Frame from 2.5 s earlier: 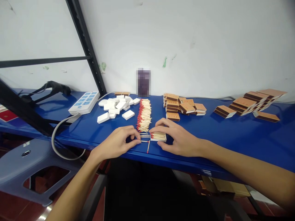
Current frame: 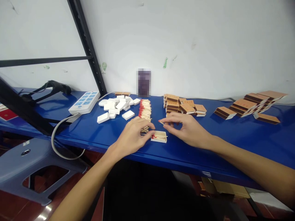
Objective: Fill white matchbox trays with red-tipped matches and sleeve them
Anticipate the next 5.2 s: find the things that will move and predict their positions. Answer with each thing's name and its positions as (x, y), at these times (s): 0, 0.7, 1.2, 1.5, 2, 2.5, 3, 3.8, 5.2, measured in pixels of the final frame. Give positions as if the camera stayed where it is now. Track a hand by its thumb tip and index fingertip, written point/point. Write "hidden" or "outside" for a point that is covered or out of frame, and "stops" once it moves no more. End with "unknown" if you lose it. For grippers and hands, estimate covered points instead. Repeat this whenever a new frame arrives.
brown matchbox sleeve: (187, 109) (187, 109) (187, 109) (187, 109) (185, 107) (184, 106) (172, 139) (158, 142) (225, 107)
left hand: (155, 131)/(155, 130) (142, 133)/(140, 130) (153, 142)/(157, 137) (152, 141)/(157, 136) (152, 142)/(154, 141) (153, 144)/(157, 138) (154, 144)/(154, 134) (155, 151)/(157, 136) (186, 171)/(196, 154)
right hand: (164, 125)/(158, 124) (168, 131)/(164, 132) (162, 133)/(161, 132) (163, 137)/(158, 132) (176, 116)/(169, 113) (182, 111)/(182, 104) (175, 146)/(164, 133) (161, 149)/(157, 139) (223, 109)/(226, 107)

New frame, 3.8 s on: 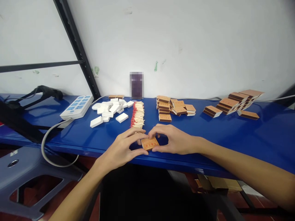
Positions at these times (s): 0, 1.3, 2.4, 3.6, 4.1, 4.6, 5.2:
brown matchbox sleeve: (150, 143) (212, 106) stops
white matchbox tray: (122, 117) (122, 117) (125, 126) (133, 145) (134, 146) (135, 148) (142, 146)
left hand: (148, 152)/(149, 138) (173, 169)/(182, 152) (123, 131)/(121, 130) (134, 158)/(131, 140) (132, 153)/(131, 142) (132, 158)/(132, 145) (141, 157)/(135, 145)
right hand: (154, 150)/(150, 140) (211, 108)/(213, 107) (164, 126)/(159, 126) (140, 134)/(141, 135) (142, 135)/(142, 136) (142, 135)/(142, 136) (145, 139)/(141, 138)

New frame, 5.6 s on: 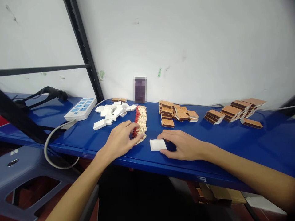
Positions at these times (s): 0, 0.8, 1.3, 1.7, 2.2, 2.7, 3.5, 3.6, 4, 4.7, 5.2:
left hand: (144, 134)/(140, 129) (139, 132)/(140, 131) (137, 139)/(136, 135) (137, 141)/(136, 141) (135, 139)/(134, 137) (134, 140)/(134, 136) (135, 140)/(137, 135) (135, 140)/(138, 133) (134, 140)/(135, 139) (135, 142)/(135, 143) (134, 143)/(136, 143)
right hand: (161, 151)/(158, 144) (161, 148)/(157, 141) (150, 131)/(148, 130) (146, 133)/(145, 133) (147, 138)/(148, 136) (145, 136)/(146, 137) (152, 150)/(146, 139) (152, 150)/(145, 140) (157, 150)/(145, 138) (155, 149)/(141, 142) (155, 149)/(142, 144)

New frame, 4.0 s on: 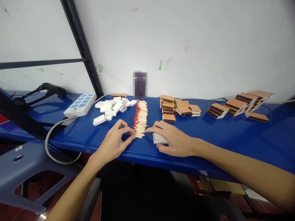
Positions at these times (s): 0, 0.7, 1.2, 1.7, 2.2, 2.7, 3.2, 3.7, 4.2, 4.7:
left hand: (135, 136)/(136, 134) (135, 137)/(135, 138) (135, 138)/(137, 138) (134, 141)/(136, 144) (137, 142)/(137, 144) (137, 143)/(136, 142) (139, 144)/(138, 138) (139, 145)/(140, 138) (139, 146)/(140, 141) (139, 146)/(140, 141)
right hand: (157, 145)/(145, 133) (156, 144)/(142, 137) (156, 144)/(142, 139) (155, 144)/(142, 139) (154, 145)/(140, 140) (154, 147)/(142, 140) (155, 146)/(141, 137) (156, 145)/(142, 135) (155, 145)/(144, 137) (154, 145)/(145, 139)

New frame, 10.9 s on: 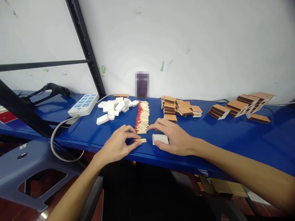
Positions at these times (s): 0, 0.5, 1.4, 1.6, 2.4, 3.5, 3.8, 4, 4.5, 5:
small bunch of red-tipped matches: (141, 141) (140, 141) (141, 140) (141, 141) (142, 139) (161, 140) (161, 141) (161, 140) (161, 140) (159, 143)
left hand: (143, 142)/(143, 140) (142, 142)/(142, 142) (140, 141)/(142, 141) (140, 140)/(141, 140) (138, 138)/(139, 142) (161, 140)/(163, 143) (156, 139)/(165, 142) (157, 139)/(165, 143) (154, 137)/(164, 141) (147, 133)/(154, 134)
right hand: (154, 141)/(148, 132) (143, 141)/(143, 143) (145, 140)/(143, 142) (145, 140)/(144, 142) (146, 141)/(145, 142) (161, 142)/(166, 144) (163, 142)/(166, 144) (164, 142)/(164, 144) (164, 141)/(162, 144) (162, 139)/(163, 144)

